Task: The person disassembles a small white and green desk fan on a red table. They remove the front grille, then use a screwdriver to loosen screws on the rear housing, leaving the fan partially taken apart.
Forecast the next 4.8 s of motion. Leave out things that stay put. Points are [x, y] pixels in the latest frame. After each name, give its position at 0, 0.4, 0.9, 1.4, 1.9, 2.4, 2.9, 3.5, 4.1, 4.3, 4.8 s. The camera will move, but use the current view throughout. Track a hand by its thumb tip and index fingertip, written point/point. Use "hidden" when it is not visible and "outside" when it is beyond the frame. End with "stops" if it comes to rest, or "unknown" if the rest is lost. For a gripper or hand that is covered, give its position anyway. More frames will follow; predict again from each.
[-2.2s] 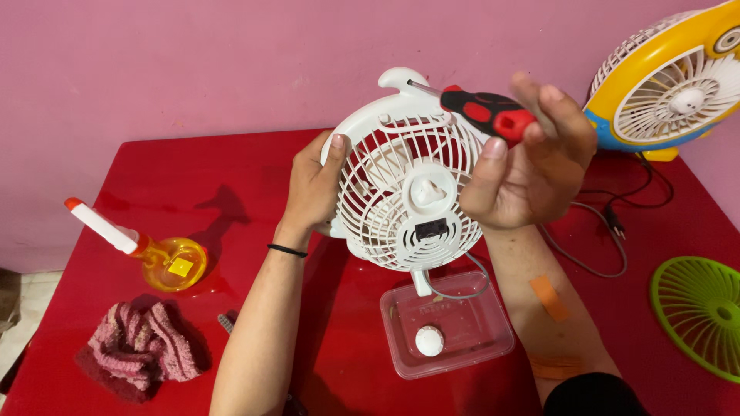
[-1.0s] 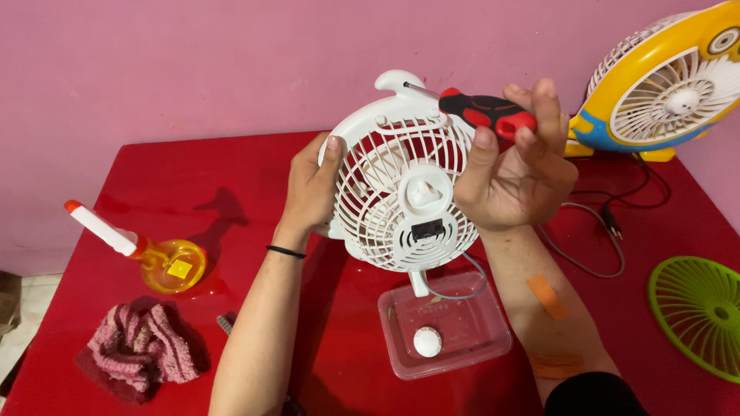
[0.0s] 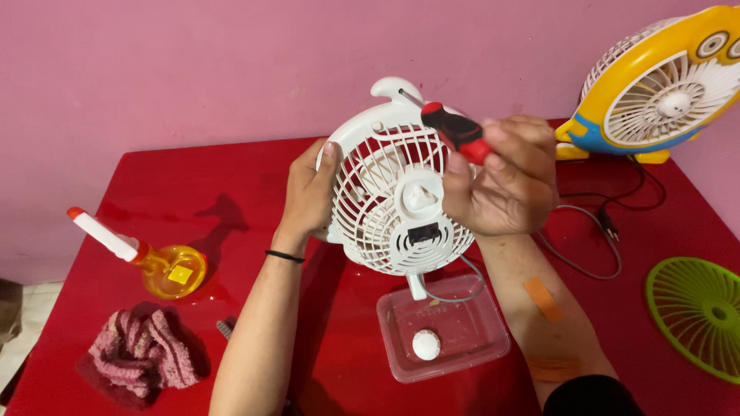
white desk fan: [400, 190] [400, 191] [400, 191] [400, 191] [399, 189] [399, 190] [399, 189] [397, 189] [390, 182] [383, 179] [384, 178]
red and black screwdriver: [449, 125] [458, 126] [454, 128] [455, 127] [451, 127] [439, 131] [448, 126] [455, 118] [601, 97] [546, 99] [527, 111]
left hand: [332, 145]/[350, 152] [330, 145]/[350, 151] [331, 146]/[351, 152] [331, 145]/[350, 154] [331, 146]/[350, 154] [330, 144]/[349, 153] [325, 144]/[344, 162] [318, 144]/[345, 156] [297, 144]/[324, 157] [289, 141]/[313, 166] [289, 141]/[318, 161]
right hand: [453, 160]/[487, 163] [461, 154]/[501, 155] [458, 151]/[494, 152] [468, 151]/[493, 155] [456, 161]/[493, 159] [445, 166]/[476, 166] [455, 158]/[490, 158] [468, 141]/[510, 142] [637, 97]/[708, 78] [565, 100]/[617, 98] [541, 110]/[589, 117]

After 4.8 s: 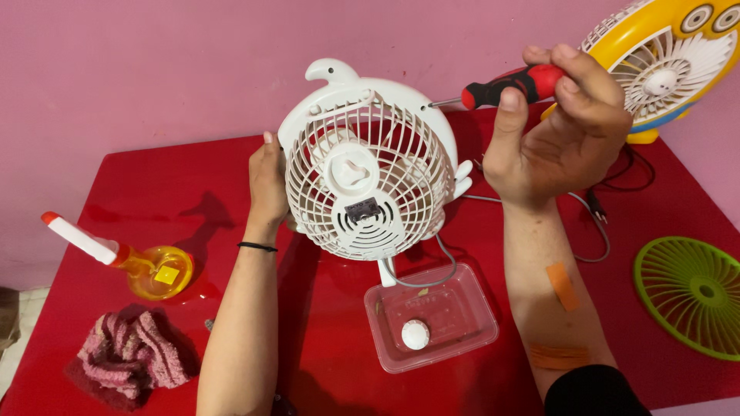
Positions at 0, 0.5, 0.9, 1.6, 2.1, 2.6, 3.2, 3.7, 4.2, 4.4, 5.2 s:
white desk fan: [368, 169] [377, 176] [387, 180] [389, 180] [388, 179] [388, 177] [388, 175] [386, 174] [379, 170] stops
red and black screwdriver: [499, 91] [453, 88] [452, 98] [434, 108] [413, 122] [418, 115] [420, 117] [418, 113] [417, 107] stops
left hand: [267, 135]/[300, 154] [280, 137]/[310, 149] [298, 135]/[324, 151] [300, 136]/[327, 152] [302, 137]/[329, 152] [301, 136]/[328, 153] [299, 136]/[330, 143] [293, 135]/[326, 130] [291, 132]/[326, 141] stops
right hand: [514, 90]/[562, 95] [470, 113]/[520, 102] [461, 123]/[517, 120] [439, 133]/[475, 127] [407, 157]/[446, 161] [410, 149]/[447, 142] [417, 148]/[462, 144] [413, 140]/[453, 138] [414, 128]/[443, 128] [416, 128]/[447, 130] [425, 123]/[452, 117]

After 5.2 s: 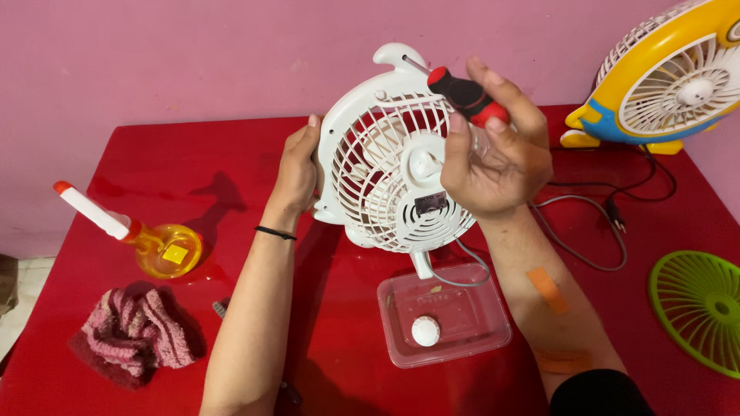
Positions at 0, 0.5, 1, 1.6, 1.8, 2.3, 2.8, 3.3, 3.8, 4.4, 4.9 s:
white desk fan: [398, 162] [408, 159] [410, 157] [411, 158] [409, 160] [412, 158] [414, 155] stops
red and black screwdriver: [458, 94] [399, 138] [376, 145] [368, 152] [362, 161] [355, 171] [369, 158] [373, 155] [377, 158] [379, 155] [383, 156]
left hand: [311, 119]/[344, 125] [311, 118]/[346, 125] [309, 115]/[340, 117] [312, 116]/[341, 115] [317, 128]/[340, 115] [336, 143]/[339, 130] [341, 142]/[337, 141] stops
right hand: [461, 116]/[496, 110] [404, 161]/[441, 140] [379, 170]/[420, 160] [364, 178]/[400, 173] [364, 187]/[385, 184] [355, 205]/[379, 206] [377, 190]/[405, 188] [382, 187]/[404, 178] [386, 195]/[413, 191] [395, 182]/[416, 179] [382, 193]/[419, 183]

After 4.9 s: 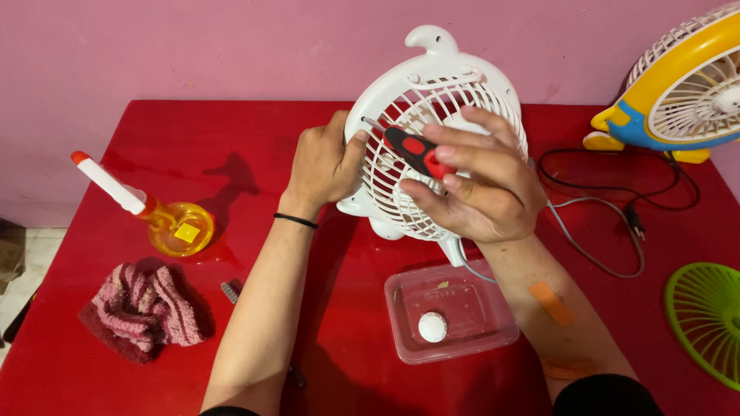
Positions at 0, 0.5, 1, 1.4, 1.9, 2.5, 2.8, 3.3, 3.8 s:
left hand: [363, 131]/[358, 131] [364, 130]/[359, 129] [364, 130]/[359, 129] [363, 131]/[358, 128] [363, 132]/[359, 128] [363, 131]/[359, 127] [364, 130]/[359, 127] [365, 131]/[363, 127] [352, 122]/[368, 116]
right hand: [406, 186]/[448, 178] [426, 171]/[446, 170] [411, 183]/[452, 184] [422, 172]/[455, 173] [425, 167]/[465, 170] [424, 170]/[465, 168] [424, 173]/[447, 169] [409, 176]/[450, 175] [416, 173]/[461, 173]

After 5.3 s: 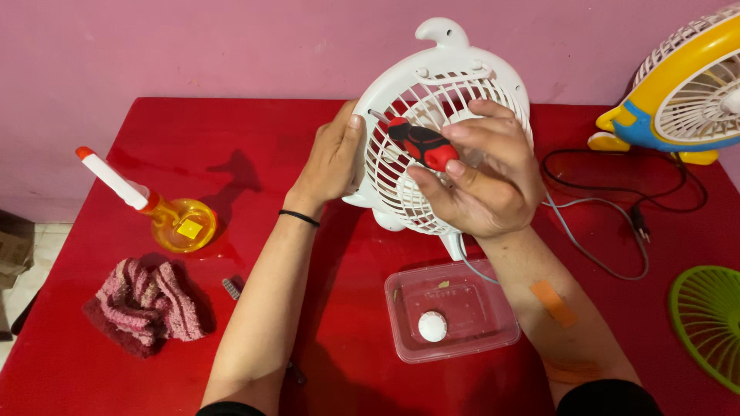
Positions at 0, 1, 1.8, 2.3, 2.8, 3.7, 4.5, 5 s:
red and black screwdriver: [415, 140] [424, 133] [420, 133] [421, 135] [425, 134] [420, 132] [418, 133] [426, 124]
left hand: [356, 111]/[379, 106] [359, 115]/[373, 119] stops
right hand: [416, 169]/[454, 164] [430, 158]/[467, 158] [428, 160]/[463, 154] [431, 158]/[470, 159] [437, 155]/[471, 160] [434, 158]/[465, 153] [417, 156]/[464, 153] [436, 142]/[483, 136]

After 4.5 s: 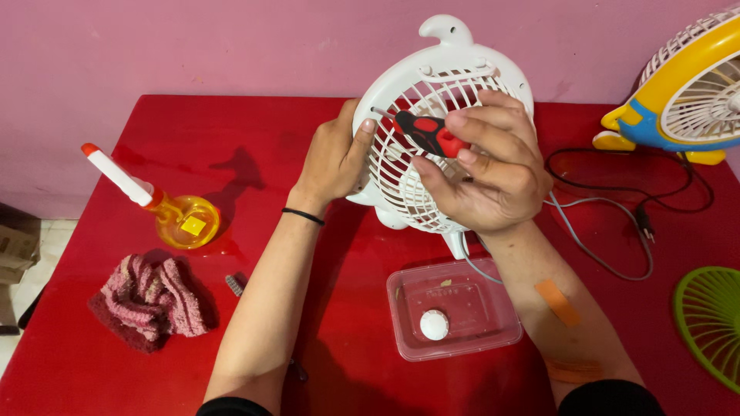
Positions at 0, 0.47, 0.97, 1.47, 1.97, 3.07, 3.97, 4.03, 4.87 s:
red and black screwdriver: [421, 131] [429, 122] [442, 121] [426, 128] [417, 133] [411, 143] [416, 131] [416, 134] [413, 139]
left hand: [371, 118]/[372, 114] [367, 115]/[373, 112] [352, 109]/[376, 100] [347, 109]/[377, 102] [347, 105]/[381, 108] [346, 108]/[378, 131] [344, 109]/[373, 139] [343, 109]/[372, 140] [352, 114]/[379, 114]
right hand: [420, 154]/[468, 151] [439, 140]/[486, 134] [450, 140]/[498, 126] [431, 147]/[476, 138] [414, 158]/[455, 148] [404, 178]/[435, 169] [415, 166]/[451, 160] [418, 167]/[452, 161] [406, 160]/[447, 162]

